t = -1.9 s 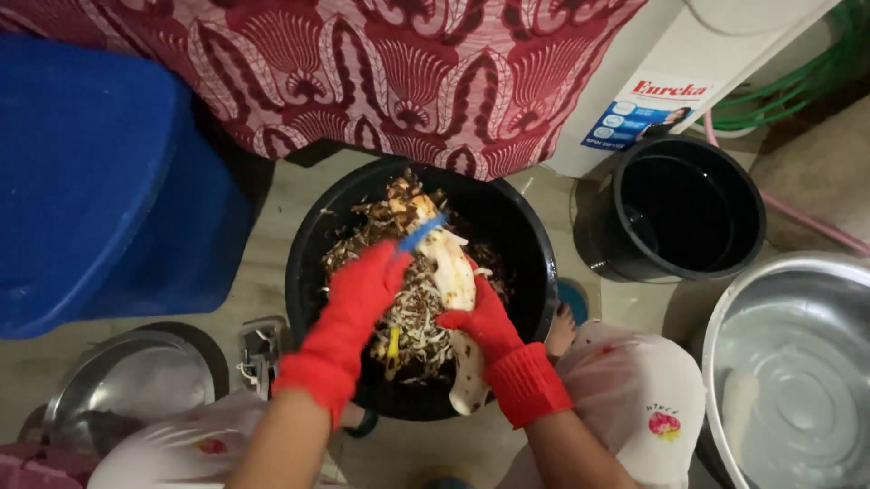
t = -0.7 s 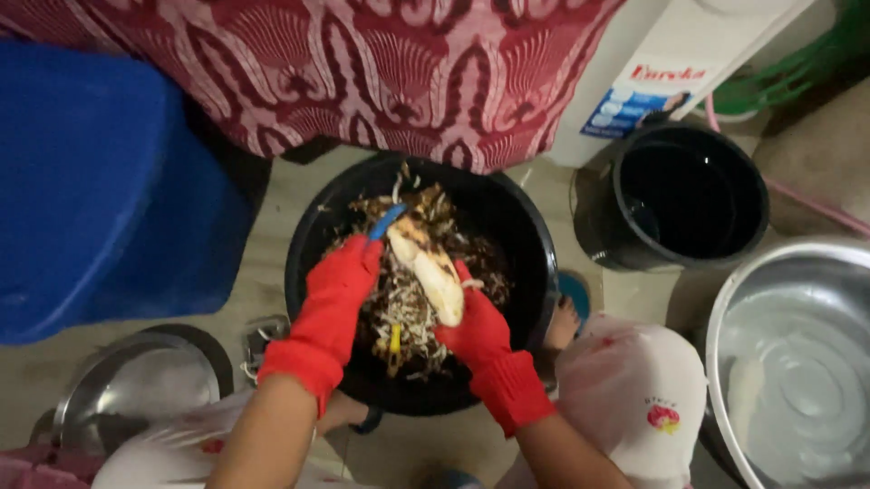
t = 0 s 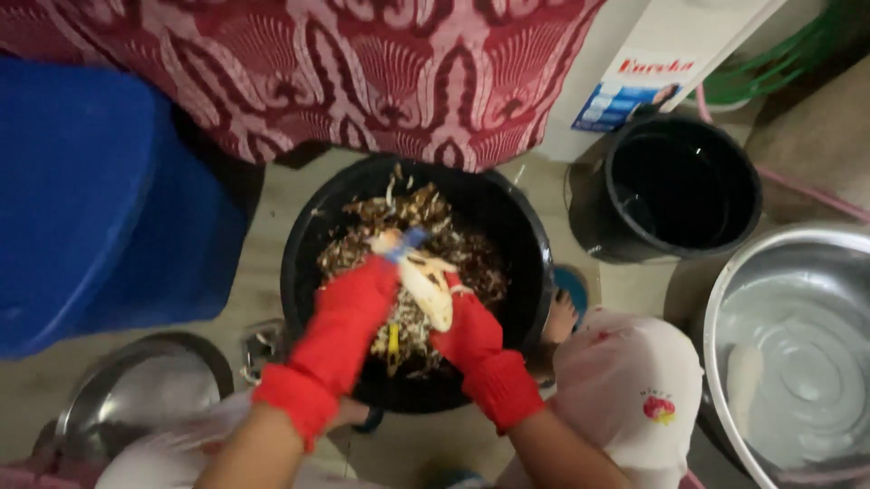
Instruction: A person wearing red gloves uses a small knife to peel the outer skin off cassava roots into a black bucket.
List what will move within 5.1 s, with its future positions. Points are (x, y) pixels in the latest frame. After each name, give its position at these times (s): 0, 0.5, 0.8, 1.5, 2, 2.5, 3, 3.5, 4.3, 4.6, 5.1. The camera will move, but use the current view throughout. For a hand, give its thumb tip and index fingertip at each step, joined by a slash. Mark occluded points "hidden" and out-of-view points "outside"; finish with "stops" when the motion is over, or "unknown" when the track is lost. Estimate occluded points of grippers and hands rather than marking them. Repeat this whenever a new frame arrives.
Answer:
long peeled cassava root: (432, 296) (421, 295) (416, 301) (415, 304) (420, 307) (419, 300) (413, 301) (405, 295) (402, 320) (403, 315) (407, 315)
blue peeler: (405, 246) (344, 231) (379, 300) (365, 234) (407, 278) (415, 310) (421, 309) (418, 305) (395, 292) (387, 286) (393, 295)
left hand: (379, 270)/(372, 288) (357, 252)/(355, 272) (385, 269)/(396, 300) (366, 261)/(351, 265) (396, 304)/(384, 309) (398, 327)/(390, 315) (405, 320)/(394, 327) (394, 319)/(382, 320) (377, 298)/(362, 299) (376, 302)/(358, 311) (376, 308)/(363, 319)
right hand: (436, 337)/(448, 273) (427, 338)/(443, 275) (405, 346)/(417, 277) (418, 338)/(428, 304) (411, 344)/(424, 307) (403, 349)/(421, 310) (406, 352)/(423, 311) (407, 356)/(421, 305) (410, 363)/(420, 301) (407, 359)/(421, 297) (402, 365)/(417, 300)

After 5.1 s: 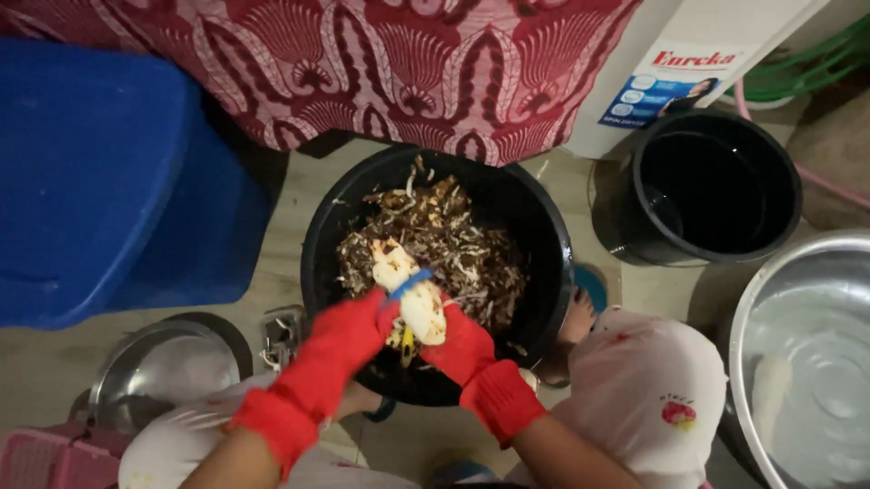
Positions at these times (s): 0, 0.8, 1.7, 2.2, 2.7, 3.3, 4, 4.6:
long peeled cassava root: (421, 306) (431, 308) (488, 305) (500, 305) (505, 308) (503, 308) (503, 312) (520, 301)
blue peeler: (408, 285) (381, 268) (433, 226) (404, 202) (398, 207) (408, 195) (456, 236) (446, 229)
left hand: (391, 297)/(377, 308) (372, 283)/(363, 295) (415, 252)/(418, 255) (410, 228)/(401, 240) (405, 235)/(397, 243) (407, 221)/(402, 229) (445, 254)/(434, 263) (438, 250)/(432, 262)
right hand: (415, 355)/(432, 291) (417, 343)/(434, 275) (492, 246)/(458, 280) (504, 244)/(469, 268) (507, 241)/(472, 263) (509, 239)/(473, 268) (507, 248)/(482, 275) (511, 271)/(485, 274)

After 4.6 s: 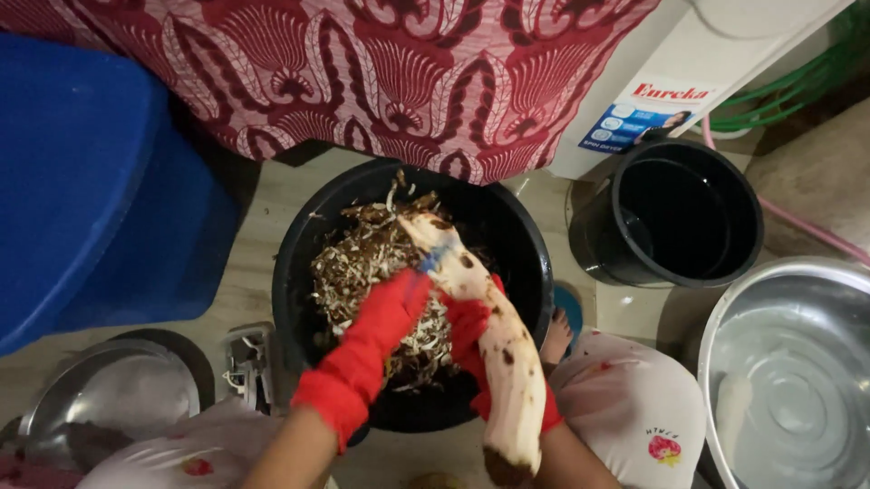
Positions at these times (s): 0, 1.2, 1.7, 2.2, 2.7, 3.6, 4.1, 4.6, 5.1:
long peeled cassava root: (503, 334) (481, 344) (477, 317) (480, 316) (480, 317) (469, 317) (464, 317) (449, 327) (445, 339)
blue peeler: (432, 261) (374, 256) (390, 209) (413, 230) (445, 301) (430, 296) (403, 245) (366, 267) (378, 195)
left hand: (423, 283)/(416, 294) (394, 245)/(397, 257) (382, 229)/(375, 227) (409, 260)/(402, 250) (415, 318)/(411, 294) (412, 314)/(417, 325) (392, 275)/(399, 278) (372, 253)/(387, 247) (368, 218)/(360, 226)
right hand: (494, 302)/(469, 305) (472, 339)/(434, 323) (500, 295)/(456, 313) (506, 294)/(464, 316) (506, 297)/(472, 316) (491, 301)/(471, 318) (488, 304)/(467, 328) (467, 317)/(426, 338) (535, 373)/(459, 343)

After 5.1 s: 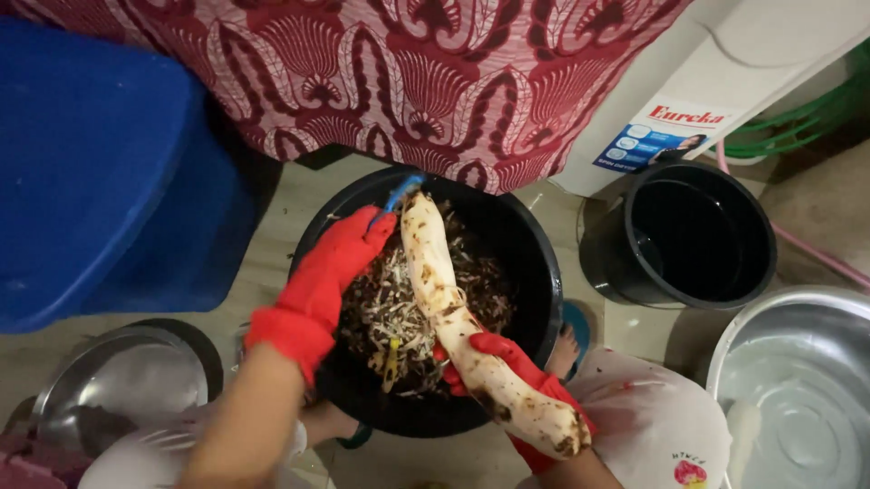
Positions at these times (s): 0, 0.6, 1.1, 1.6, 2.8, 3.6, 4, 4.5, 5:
long peeled cassava root: (461, 334) (468, 331) (473, 329) (475, 336) (478, 332) (469, 345) (459, 354) (478, 331) (478, 337)
blue peeler: (400, 194) (415, 256) (450, 282) (393, 220) (424, 269) (383, 214) (380, 215) (452, 323) (437, 300)
left hand: (389, 216)/(380, 224) (404, 275)/(405, 291) (430, 291)/(420, 309) (381, 242)/(378, 245) (405, 289)/(400, 284) (379, 239)/(371, 253) (373, 240)/(363, 243) (427, 333)/(412, 324) (425, 314)/(410, 315)
right hand: (549, 371)/(474, 340) (495, 333)/(481, 318) (543, 324)/(481, 315) (500, 325)/(450, 334) (510, 316)/(459, 338) (562, 375)/(495, 340) (554, 380)/(482, 348) (558, 361)/(484, 326) (574, 375)/(492, 332)

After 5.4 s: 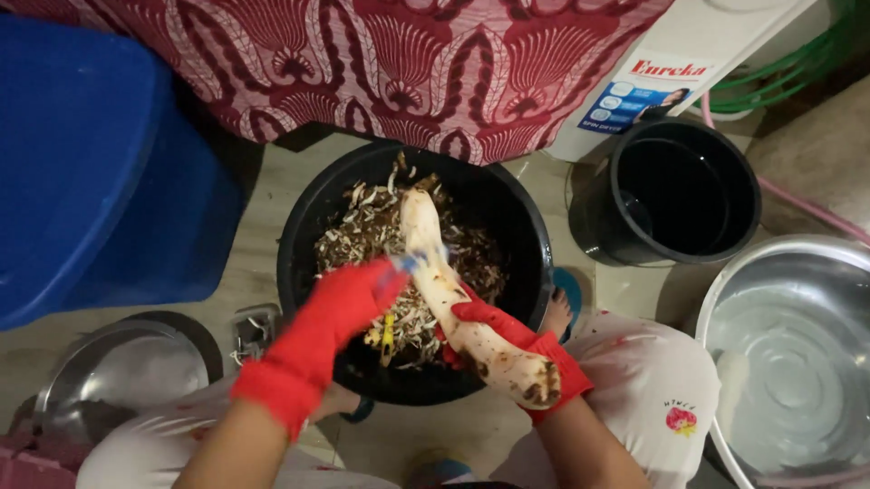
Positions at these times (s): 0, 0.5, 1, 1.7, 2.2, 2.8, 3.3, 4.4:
long peeled cassava root: (455, 311) (444, 324) (442, 321) (455, 314) (462, 294) (450, 295) (462, 282) (455, 319)
blue peeler: (405, 266) (372, 238) (378, 273) (405, 318) stops
yellow-handled knife: (387, 334) (387, 334) (387, 334) (391, 311) (393, 296) (387, 424) (384, 444) (464, 364)
left hand: (406, 282)/(398, 297) (377, 258)/(361, 274) (386, 294)/(372, 291) (391, 325)/(387, 329) (431, 305)/(411, 304) (423, 316)/(425, 311) (441, 331)/(423, 310) (467, 351)/(445, 337)
right hand: (481, 317)/(436, 295) (449, 333)/(438, 293) (446, 318)/(440, 333) (517, 280)/(491, 284) (503, 293)/(525, 267) (448, 287)/(454, 262) (519, 242)/(491, 252) (491, 314)/(483, 311)

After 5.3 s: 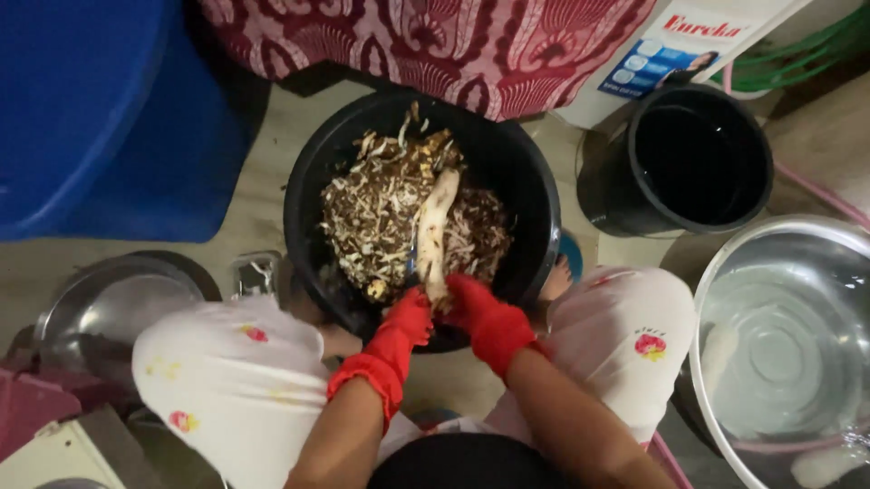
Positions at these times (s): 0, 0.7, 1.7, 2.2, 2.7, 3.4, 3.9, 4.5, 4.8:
long peeled cassava root: (432, 234) (432, 223) (428, 271) stops
yellow-handled knife: (419, 302) (405, 285) (422, 290) (435, 293) (431, 282) (421, 288) (407, 292) (402, 297) (391, 299)
left hand: (433, 300)/(442, 318) (401, 285)/(397, 297) (405, 276)/(394, 271) (419, 290)/(408, 290) (410, 272)/(405, 289) (409, 268)/(393, 275) (394, 289)/(380, 277) (395, 300)/(381, 282) (399, 290)/(386, 268)
right hand: (456, 273)/(455, 281) (411, 292)/(429, 276) (431, 307)/(437, 293) (441, 309)/(461, 289) (436, 312)/(452, 293) (437, 308)/(443, 291) (439, 302)/(437, 290) stops

